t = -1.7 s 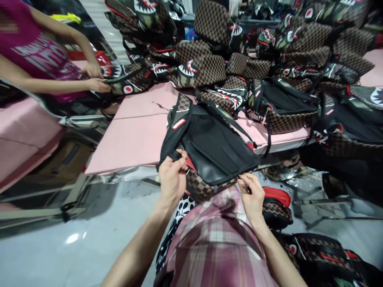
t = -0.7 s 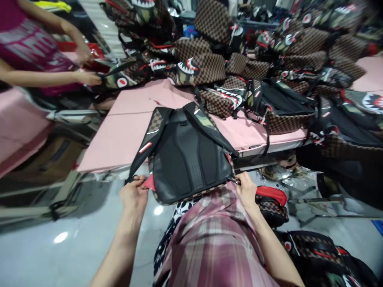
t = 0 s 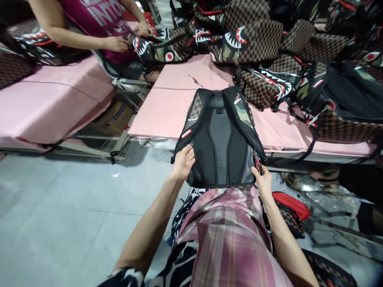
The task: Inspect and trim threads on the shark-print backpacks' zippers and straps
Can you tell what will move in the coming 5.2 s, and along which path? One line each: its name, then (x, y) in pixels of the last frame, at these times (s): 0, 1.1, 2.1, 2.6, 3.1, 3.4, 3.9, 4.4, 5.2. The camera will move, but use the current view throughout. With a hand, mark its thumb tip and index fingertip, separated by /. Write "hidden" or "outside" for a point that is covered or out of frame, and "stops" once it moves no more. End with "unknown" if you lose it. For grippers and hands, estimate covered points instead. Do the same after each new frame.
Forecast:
checkered shark-print backpack: (220, 140) (224, 152) (220, 146) (225, 146) (224, 151) (225, 149) (224, 147) (223, 145) (222, 149)
small black thread snips: (260, 169) (268, 178) (240, 112) (239, 135) (240, 153) (242, 150) hidden hidden hidden
left hand: (192, 149)/(194, 151) (202, 156)/(201, 152) (212, 101)/(216, 102) (224, 109)/(223, 110) (220, 135)/(220, 139) (217, 143)/(221, 142) (216, 143)/(221, 141) (216, 141)/(220, 139) (218, 132)/(221, 133)
right hand: (252, 168)/(256, 164) (261, 178)/(266, 174) (237, 112)/(239, 115) (235, 127)/(240, 133) (246, 148)/(234, 144) (244, 147)/(233, 141) (230, 134)/(229, 135) (227, 134)/(226, 135) (229, 124)/(230, 125)

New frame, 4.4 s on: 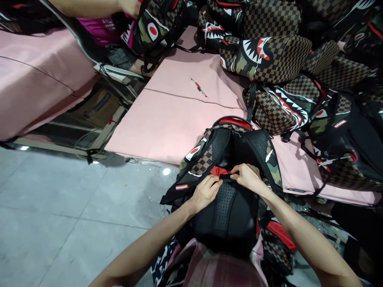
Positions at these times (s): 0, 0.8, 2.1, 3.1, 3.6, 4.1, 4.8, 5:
checkered shark-print backpack: (226, 191) (224, 196) (224, 198) (231, 197) (231, 198) (226, 194) (228, 196) (230, 202)
small black thread snips: hidden hidden hidden (255, 175) (263, 159) hidden hidden hidden
left hand: (218, 186)/(224, 183) (222, 173)/(225, 172) (220, 166)/(222, 168) (243, 163)/(241, 163) (239, 160)/(238, 162) (234, 159)/(235, 161) (237, 158)/(238, 161) (232, 169)/(229, 170)
right hand: (232, 176)/(231, 174) (237, 164)/(236, 162) (236, 173)/(235, 175) (255, 174)/(251, 178) (261, 162)/(260, 157) unknown

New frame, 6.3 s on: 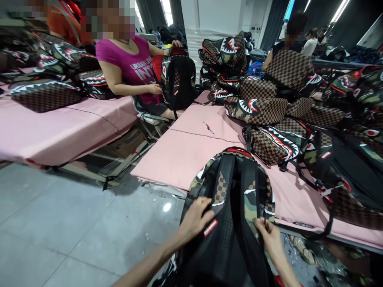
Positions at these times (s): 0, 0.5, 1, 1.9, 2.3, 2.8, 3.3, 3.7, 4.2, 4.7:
checkered shark-print backpack: (229, 222) (223, 225) (217, 229) (217, 251) (213, 257) (212, 256) (212, 251) (210, 255) stops
small black thread snips: (266, 226) (274, 236) (286, 252) (270, 237) (252, 226) (262, 229) (258, 241) (256, 240) (260, 239) (262, 241)

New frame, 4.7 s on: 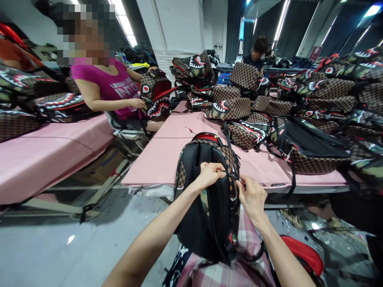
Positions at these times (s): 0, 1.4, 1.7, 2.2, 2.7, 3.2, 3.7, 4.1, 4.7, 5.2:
small black thread snips: (239, 181) (233, 177) (241, 178) (237, 179) (244, 179) (239, 177) (235, 176) (232, 175) (236, 177) (235, 177)

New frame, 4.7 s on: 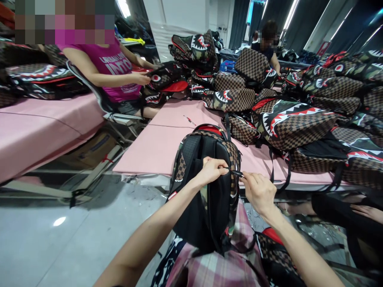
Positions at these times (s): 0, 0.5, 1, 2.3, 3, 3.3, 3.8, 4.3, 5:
small black thread snips: (239, 174) (240, 173) (238, 172) (246, 186) (241, 172) stops
right hand: (244, 177)/(243, 173) (242, 177)/(241, 172) (243, 176)/(240, 173) (239, 190)/(240, 191) (242, 177)/(242, 172) stops

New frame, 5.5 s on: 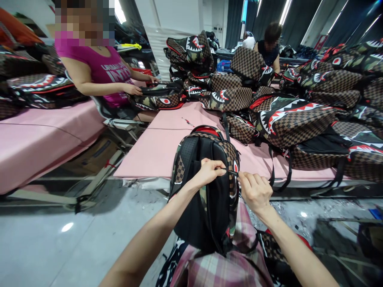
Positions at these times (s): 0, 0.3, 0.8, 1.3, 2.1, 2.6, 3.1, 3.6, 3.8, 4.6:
checkered shark-print backpack: (204, 191) (204, 191) (204, 192) (204, 191) (180, 183) (162, 148) (161, 146) (162, 172) (164, 183) (158, 198)
small black thread snips: (235, 174) (234, 173) (236, 172) (240, 174) (238, 163) (226, 152) stops
clear ballpoint pen: (187, 121) (187, 121) (187, 121) (187, 121) (187, 121) (187, 121) (180, 120) (205, 168) (207, 183) (208, 207)
left hand: (226, 172)/(225, 175) (225, 172)/(224, 174) (225, 172)/(225, 174) (225, 172)/(224, 174) (187, 161)/(187, 165) (172, 146)/(173, 151) (174, 143)/(176, 147) (178, 155)/(180, 159) (182, 163)/(183, 166) (181, 176)/(183, 179)
right hand: (241, 178)/(239, 172) (241, 176)/(240, 174) (240, 177)/(239, 172) (234, 174)/(234, 167) (234, 161)/(234, 159) (198, 124)/(197, 125) (184, 121)/(185, 123) (191, 160)/(189, 158) (193, 168)/(192, 166) (191, 182)/(187, 187)

